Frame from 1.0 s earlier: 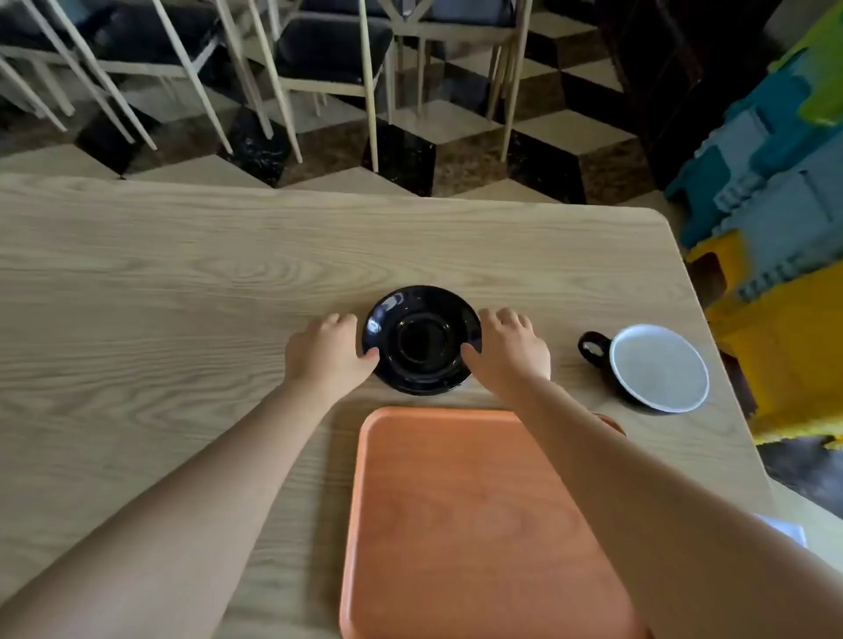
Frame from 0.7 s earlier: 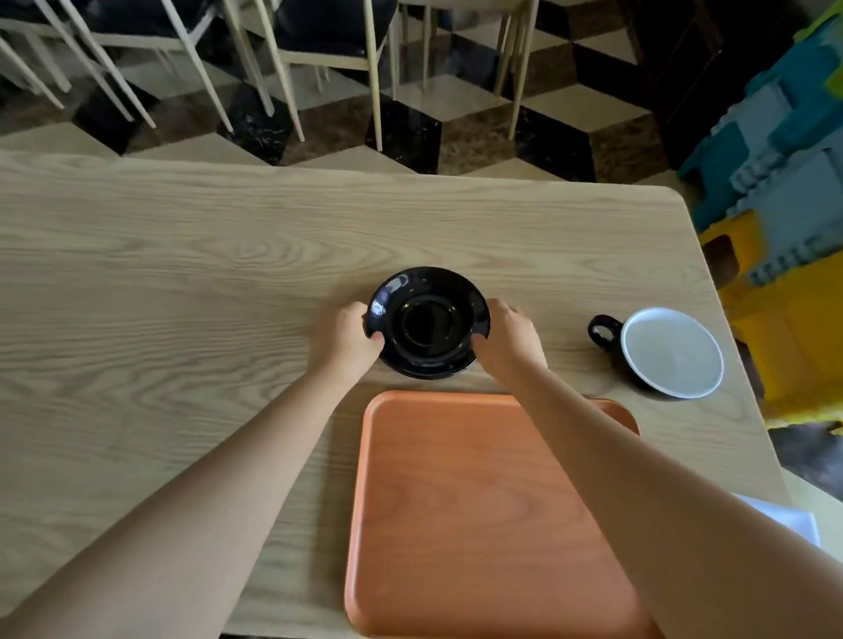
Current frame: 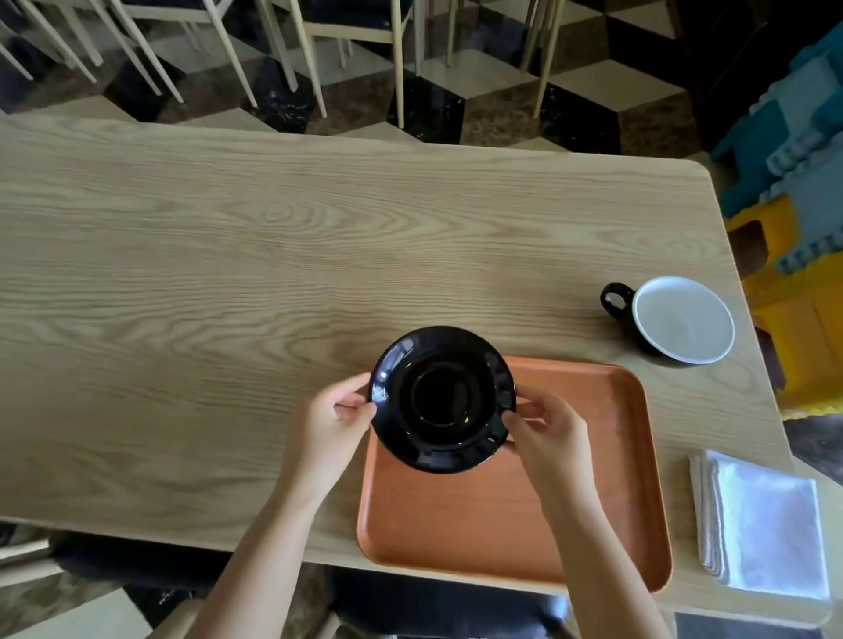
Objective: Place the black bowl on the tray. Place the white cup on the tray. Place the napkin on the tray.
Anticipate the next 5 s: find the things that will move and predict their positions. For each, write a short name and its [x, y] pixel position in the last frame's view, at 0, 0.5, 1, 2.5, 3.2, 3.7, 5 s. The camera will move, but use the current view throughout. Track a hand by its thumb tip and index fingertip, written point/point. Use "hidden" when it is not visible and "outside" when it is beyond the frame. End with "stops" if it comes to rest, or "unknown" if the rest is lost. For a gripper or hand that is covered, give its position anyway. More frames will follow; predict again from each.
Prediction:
black shallow bowl: [441, 398] [438, 416] [438, 413] [434, 421] stops
white cup with black exterior and handle: [681, 321] [681, 321] [681, 321] [621, 384] [591, 393] stops
folded white napkin: [761, 524] [761, 524] [761, 524] [761, 524] [761, 524] [761, 524] [785, 543]
left hand: [370, 407]/[382, 371] [368, 424]/[373, 396] [376, 405]/[371, 392] [588, 414]/[584, 347] [561, 439]/[538, 372] [569, 442]/[546, 382] [742, 528]/[718, 501]
right hand: [509, 417]/[506, 390] [505, 434]/[498, 409] [525, 426]/[520, 404] [630, 440]/[644, 377] [604, 438]/[632, 358] [620, 438]/[643, 364] outside

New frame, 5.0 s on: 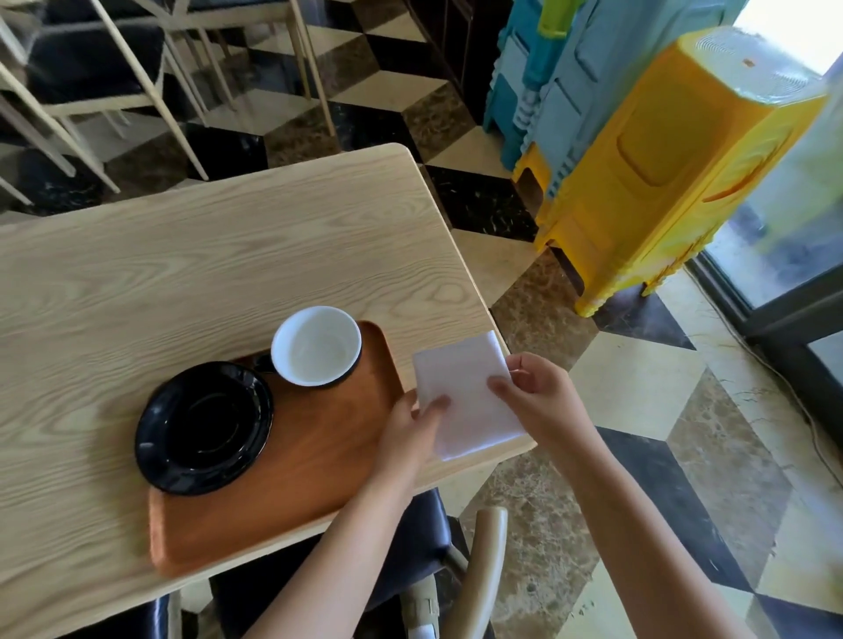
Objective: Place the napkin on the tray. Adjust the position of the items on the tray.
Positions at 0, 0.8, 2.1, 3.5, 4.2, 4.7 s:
white cup with black exterior and handle: [316, 348] [316, 348] [316, 348] [325, 345] [315, 365] [307, 366]
folded white napkin: [466, 395] [348, 445] [338, 450] stops
left hand: [446, 399]/[441, 388] [328, 487]/[328, 439] [197, 526]/[187, 476] [289, 351]/[269, 314] [267, 369]/[270, 334] [325, 486]/[330, 450]
right hand: [492, 379]/[489, 377] [386, 454]/[368, 407] [264, 479]/[252, 435] [353, 338]/[354, 300] [353, 348]/[331, 333] [392, 461]/[375, 414]

